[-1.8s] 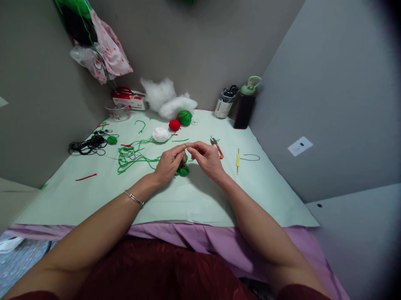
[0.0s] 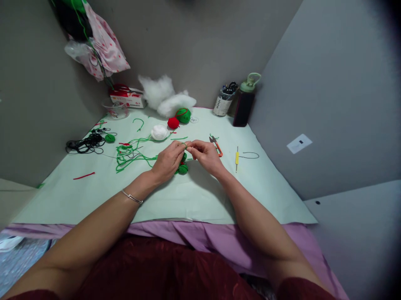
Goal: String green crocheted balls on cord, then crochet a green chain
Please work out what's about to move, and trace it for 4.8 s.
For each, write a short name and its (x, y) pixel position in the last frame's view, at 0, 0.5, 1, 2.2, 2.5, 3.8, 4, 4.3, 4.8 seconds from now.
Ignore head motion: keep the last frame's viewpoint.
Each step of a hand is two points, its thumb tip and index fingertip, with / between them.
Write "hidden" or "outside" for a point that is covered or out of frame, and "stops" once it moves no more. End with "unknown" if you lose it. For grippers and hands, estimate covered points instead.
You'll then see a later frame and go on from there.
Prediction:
left hand: (184, 151)/(191, 149) (184, 155)/(190, 147) (184, 158)/(190, 147) (183, 148)/(181, 148) (184, 148)/(181, 149) (185, 149)/(182, 150) (185, 142)/(184, 149) (185, 142)/(182, 148) (181, 143)/(178, 148)
right hand: (187, 147)/(184, 149) (188, 148)/(190, 151) (187, 150)/(190, 154) (185, 150)/(186, 153) (185, 151)/(185, 153) (192, 141)/(193, 142) stops

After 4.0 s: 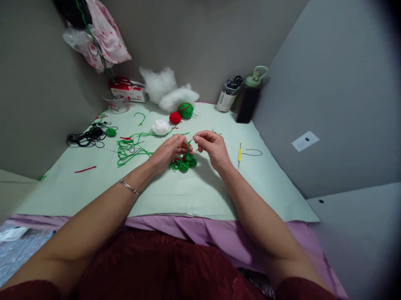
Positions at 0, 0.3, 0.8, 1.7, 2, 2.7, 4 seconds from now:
bunch of green crocheted balls with red trim: (182, 163) (182, 163) (182, 163) (182, 163) (183, 163) (184, 145) (187, 142)
green crocheted ball with yarn tail: (187, 156) (188, 155) (184, 156) (198, 149) (202, 150) (191, 155) (191, 161)
left hand: (187, 137)/(186, 144) (188, 137)/(184, 144) (183, 138)/(180, 143) (184, 154)/(181, 156) (180, 164)/(181, 164) (186, 138)/(182, 146) (187, 140)/(185, 138)
right hand: (193, 137)/(194, 139) (194, 136)/(195, 138) (193, 135)/(195, 139) (209, 124)/(210, 131) (211, 125)/(212, 132) (192, 136)/(190, 142) (197, 129)/(196, 145)

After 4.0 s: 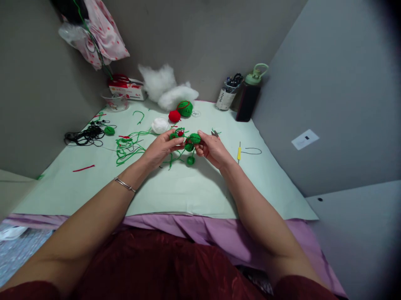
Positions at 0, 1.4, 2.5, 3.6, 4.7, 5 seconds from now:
bunch of green crocheted balls with red trim: (187, 141) (180, 152) (191, 142) (191, 153) (186, 152) (182, 151)
left hand: (186, 139)/(185, 136) (190, 143)/(184, 147) (177, 130)/(176, 137) (192, 145)/(193, 151) (192, 144)/(188, 147) (188, 140)/(188, 142)
right hand: (196, 128)/(196, 143) (184, 147)/(186, 146) (191, 138)/(193, 141) (191, 138)/(195, 140) (189, 137)/(192, 142) (194, 135)/(192, 130)

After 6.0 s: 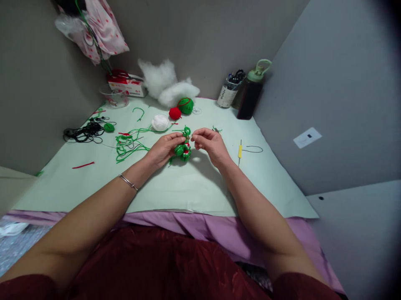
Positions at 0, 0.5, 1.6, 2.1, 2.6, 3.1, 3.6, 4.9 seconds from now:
bunch of green crocheted balls with red trim: (184, 148) (187, 152) (198, 163) (189, 156) (187, 148) (188, 150) (188, 148) (190, 144)
left hand: (188, 139)/(186, 139) (189, 141)/(189, 140) (202, 168)/(205, 164) (191, 159)/(194, 159) (191, 140)/(193, 138) (190, 140)/(189, 139) (190, 139)/(189, 138) (187, 144)/(190, 137)
right hand: (191, 136)/(194, 137) (189, 137)/(192, 139) (206, 126)/(208, 126) (205, 126)/(208, 126) (206, 125)/(207, 126) (205, 125)/(207, 125) (200, 131)/(200, 131) (191, 137)/(193, 138)

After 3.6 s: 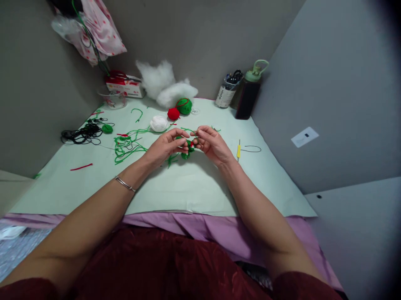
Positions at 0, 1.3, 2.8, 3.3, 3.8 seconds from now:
right hand: (198, 131)/(198, 131) (189, 138)/(192, 139) stops

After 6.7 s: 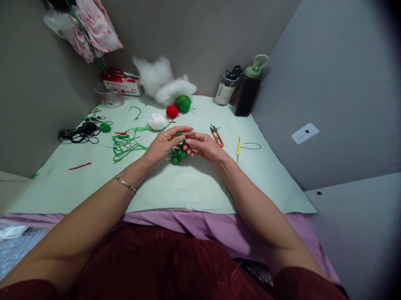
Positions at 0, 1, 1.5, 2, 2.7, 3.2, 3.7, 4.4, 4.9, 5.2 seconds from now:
bunch of green crocheted balls with red trim: (179, 152) (180, 152) (181, 151) (184, 151) (183, 157) (183, 153) (187, 143) stops
left hand: (188, 136)/(192, 129) (188, 134)/(193, 126) (187, 135)/(193, 127) (188, 134)/(187, 135) (192, 148)/(189, 145) (189, 137)/(192, 140) (186, 131)/(189, 136) (181, 128)/(188, 134) stops
right hand: (185, 141)/(182, 140) (183, 140)/(185, 141) (186, 141)/(187, 140) (190, 137)/(191, 139) (194, 130)/(196, 133) (202, 123)/(206, 129) (203, 122)/(206, 125) (199, 123)/(204, 127) stops

